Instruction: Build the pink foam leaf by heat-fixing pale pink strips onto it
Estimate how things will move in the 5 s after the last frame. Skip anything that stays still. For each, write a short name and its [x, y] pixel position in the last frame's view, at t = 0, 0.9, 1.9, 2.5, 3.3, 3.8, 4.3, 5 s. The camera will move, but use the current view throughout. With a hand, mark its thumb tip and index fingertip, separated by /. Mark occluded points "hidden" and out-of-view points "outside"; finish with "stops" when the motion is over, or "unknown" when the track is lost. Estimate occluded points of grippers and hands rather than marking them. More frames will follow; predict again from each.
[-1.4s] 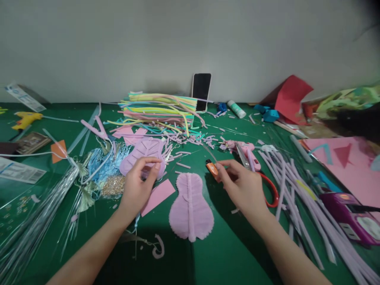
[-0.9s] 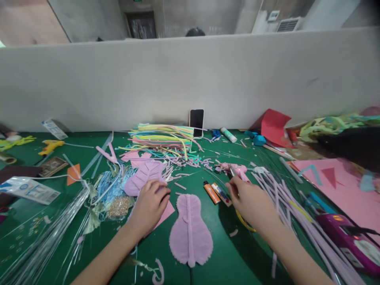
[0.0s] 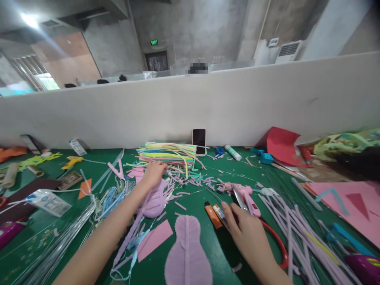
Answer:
pale pink strip: hidden [191, 203] [156, 166] [168, 197] [176, 218] [179, 226] [186, 221] [171, 199]
pale pink strip: [195, 146] [195, 146] [203, 135] [202, 201] [189, 212] [195, 214] [200, 212] [179, 194]
right hand: [222, 206]/[230, 223] [214, 210]/[208, 202] [219, 124]/[219, 124] [214, 148]/[211, 152] [195, 188]/[193, 190] [201, 189]/[197, 200] [206, 188]/[202, 197] [238, 185]/[234, 187]

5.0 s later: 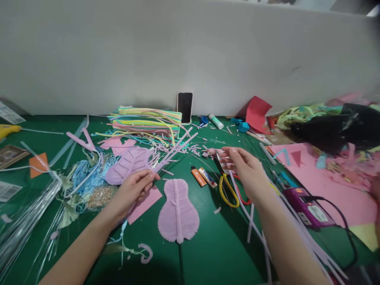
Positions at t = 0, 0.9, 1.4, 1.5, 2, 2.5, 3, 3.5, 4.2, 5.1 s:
pale pink strip: [158, 168] [145, 161] [146, 164] [147, 162] [152, 166] [153, 169] [155, 172] [158, 172] [160, 176] [160, 176]
pale pink strip: [166, 162] [155, 161] [156, 163] [157, 162] [164, 166] [164, 167] [167, 171] [170, 171] [172, 174] [171, 174]
orange lighter: [198, 177] [196, 174] [195, 168] [197, 172] [198, 178] [199, 175] [218, 158] [213, 156] [214, 154] [210, 160]
left hand: [156, 173]/[159, 179] [148, 171]/[146, 171] [150, 171]/[147, 174] [151, 172]/[147, 174] [156, 173]/[153, 177] [158, 174]/[155, 179] [158, 177]/[152, 185] [160, 179]/[155, 187] [163, 181]/[155, 192] [162, 182]/[155, 192]
right hand: [228, 147]/[221, 150] [192, 180]/[199, 173] [200, 169]/[192, 169] [203, 166]/[191, 180] [200, 163]/[200, 188] [201, 163]/[200, 182] [212, 154]/[214, 156] [215, 150]/[220, 152] [215, 150]/[219, 150] [208, 154]/[215, 154]

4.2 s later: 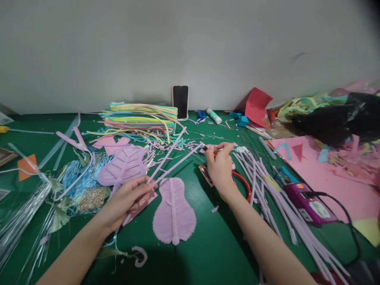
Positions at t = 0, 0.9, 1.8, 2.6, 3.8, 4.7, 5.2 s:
orange lighter: [210, 151] [207, 157] [201, 162] [195, 167] [199, 163] [205, 159] [206, 159]
right hand: [212, 146]/[217, 146] [205, 151]/[212, 151] [196, 156]/[204, 157] [190, 160]/[196, 161] [194, 158]/[201, 158] [201, 153]/[208, 154] [204, 152]/[212, 154]

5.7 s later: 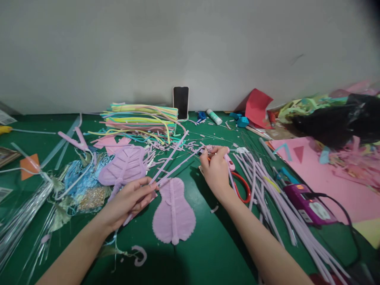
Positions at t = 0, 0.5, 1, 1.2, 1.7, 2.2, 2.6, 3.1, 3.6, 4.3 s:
pale pink strip: [156, 177] [156, 177] [156, 178] [157, 178] [157, 178] [157, 177] [165, 172] [155, 169] [148, 165] [151, 167]
pale pink strip: [167, 175] [168, 176] [168, 176] [168, 176] [168, 177] [168, 176] [170, 173] [161, 171] [152, 169] [156, 170]
orange lighter: [208, 158] [210, 158] [211, 156] [212, 156] [214, 155] [215, 155] [213, 156] [204, 164] [228, 152] [239, 162]
left hand: [157, 183]/[149, 194] [157, 183]/[150, 194] [158, 184]/[151, 194] [157, 184]/[150, 195] [158, 184]/[151, 195] [159, 184]/[152, 194] [160, 187]/[155, 194] [157, 179]/[151, 187] [151, 172]/[146, 183] [154, 174]/[150, 184]
right hand: [205, 152]/[213, 153] [207, 150]/[214, 152] [209, 150]/[216, 150] [210, 149]/[217, 149] [213, 148]/[219, 149] [213, 147]/[220, 148] [213, 144]/[211, 154] [202, 151]/[199, 166] [224, 150]/[230, 154] [233, 157]/[237, 165]

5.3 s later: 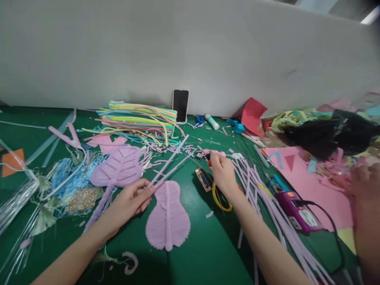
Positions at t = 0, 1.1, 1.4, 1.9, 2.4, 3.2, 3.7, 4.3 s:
orange lighter: [210, 161] [203, 154] [202, 153] [197, 158] [193, 160] [182, 171] [177, 175] [195, 158]
right hand: [213, 152]/[212, 167] [204, 148]/[206, 149] [203, 150]/[205, 150] [198, 153]/[200, 153] [190, 158]/[194, 158] [179, 168]/[183, 168] [175, 171]/[179, 171] [195, 154]/[198, 154]

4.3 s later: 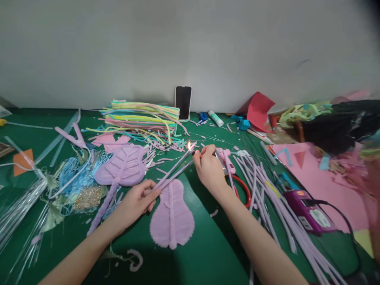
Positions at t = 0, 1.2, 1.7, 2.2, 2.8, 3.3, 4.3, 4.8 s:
pale pink strip: [161, 181] [162, 181] [154, 181] [150, 178] [153, 179] [155, 179] [154, 180] [159, 179]
pale pink strip: [167, 183] [167, 182] [161, 181] [158, 178] [161, 180] [163, 180] [162, 181] [165, 181]
orange lighter: [199, 156] [205, 153] [187, 167] [182, 170] [199, 157] [206, 153] [185, 166] [197, 157]
left hand: [163, 188]/[157, 197] [163, 188]/[157, 196] [160, 185]/[154, 195] [157, 181]/[152, 193] [158, 183]/[153, 195] [160, 183]/[152, 197] [160, 184]/[151, 197] [162, 186]/[153, 199]
right hand: [198, 152]/[202, 152] [205, 149]/[207, 150] [184, 164]/[189, 165] [181, 168]/[186, 168] [199, 155]/[202, 154] [207, 151]/[210, 150] [183, 162]/[187, 165] [197, 152]/[201, 153]

